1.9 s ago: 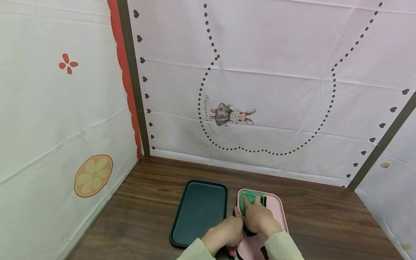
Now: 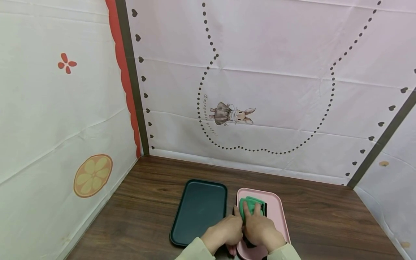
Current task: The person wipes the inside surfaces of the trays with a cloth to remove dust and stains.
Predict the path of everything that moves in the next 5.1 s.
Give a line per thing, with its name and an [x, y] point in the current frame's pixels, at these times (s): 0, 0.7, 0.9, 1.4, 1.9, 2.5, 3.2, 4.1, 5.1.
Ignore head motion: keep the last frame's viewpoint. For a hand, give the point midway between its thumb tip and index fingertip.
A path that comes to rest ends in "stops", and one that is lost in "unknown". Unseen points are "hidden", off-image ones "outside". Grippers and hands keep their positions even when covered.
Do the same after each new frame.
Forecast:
green cloth with black trim: [252, 212] [252, 214] [252, 215] [253, 216] [253, 217] [254, 218] [255, 219] [260, 221] [266, 222]
right hand: [234, 213] [235, 216] [235, 217] [235, 218] [233, 219] [235, 221] [239, 222] [244, 224] [251, 225]

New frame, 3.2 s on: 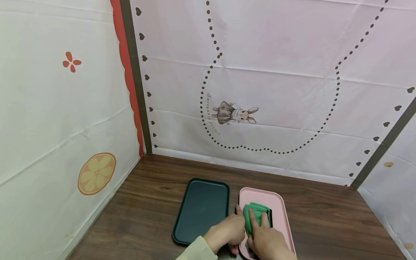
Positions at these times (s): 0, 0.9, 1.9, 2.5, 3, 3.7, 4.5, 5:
green cloth with black trim: [257, 219] [263, 220] [269, 222] [272, 223] [273, 223] [272, 222] [272, 218] [272, 215]
right hand: [241, 221] [246, 223] [253, 224] [255, 225] [256, 225] [255, 223] [254, 219] [254, 216]

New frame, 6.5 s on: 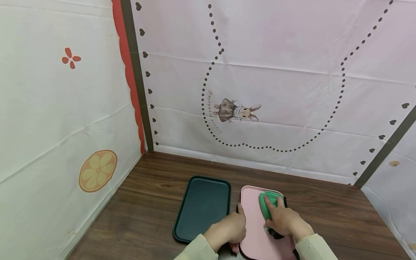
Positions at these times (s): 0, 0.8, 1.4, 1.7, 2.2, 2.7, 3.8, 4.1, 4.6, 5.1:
green cloth with black trim: [272, 207] [272, 204] [271, 204] [267, 203] [262, 202] [260, 201] [256, 201] [255, 200] [255, 202] [255, 205]
right hand: [254, 208] [253, 204] [252, 203] [249, 203] [244, 202] [242, 201] [238, 201] [238, 201] [237, 203] [237, 205]

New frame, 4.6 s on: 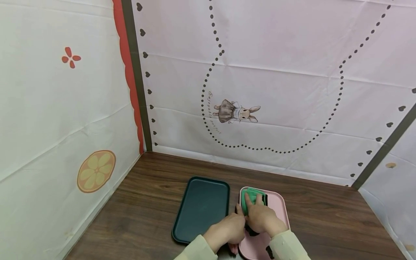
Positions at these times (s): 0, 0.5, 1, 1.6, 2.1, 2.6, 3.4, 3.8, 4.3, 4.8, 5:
green cloth with black trim: [254, 203] [254, 206] [254, 207] [254, 210] [254, 211] [254, 213] [254, 216] stops
right hand: [236, 204] [236, 206] [235, 208] [237, 211] [236, 213] [236, 215] [236, 218] [235, 219] [236, 220] stops

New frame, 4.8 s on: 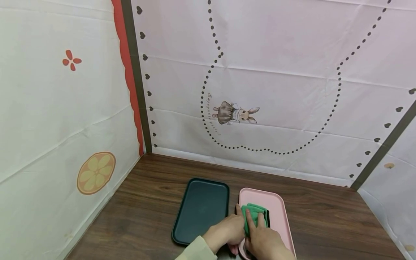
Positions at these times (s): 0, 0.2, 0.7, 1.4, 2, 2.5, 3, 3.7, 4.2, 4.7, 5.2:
green cloth with black trim: [255, 220] [255, 219] [256, 220] [259, 222] [263, 223] [267, 224] [270, 226] [272, 227] [272, 226] [273, 223] [273, 219]
right hand: [238, 223] [238, 223] [240, 224] [243, 225] [247, 226] [250, 227] [254, 228] [256, 230] [256, 229] [257, 225] [257, 221]

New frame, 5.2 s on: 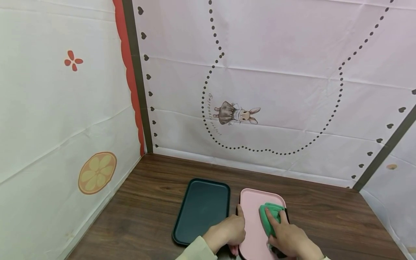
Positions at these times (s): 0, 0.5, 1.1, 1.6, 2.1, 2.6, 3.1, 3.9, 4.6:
green cloth with black trim: [274, 220] [274, 217] [273, 214] [273, 212] [273, 210] [272, 207] [272, 207] [271, 208] [265, 210]
right hand: [257, 221] [256, 218] [256, 215] [256, 213] [256, 210] [256, 208] [255, 208] [253, 208] [249, 210]

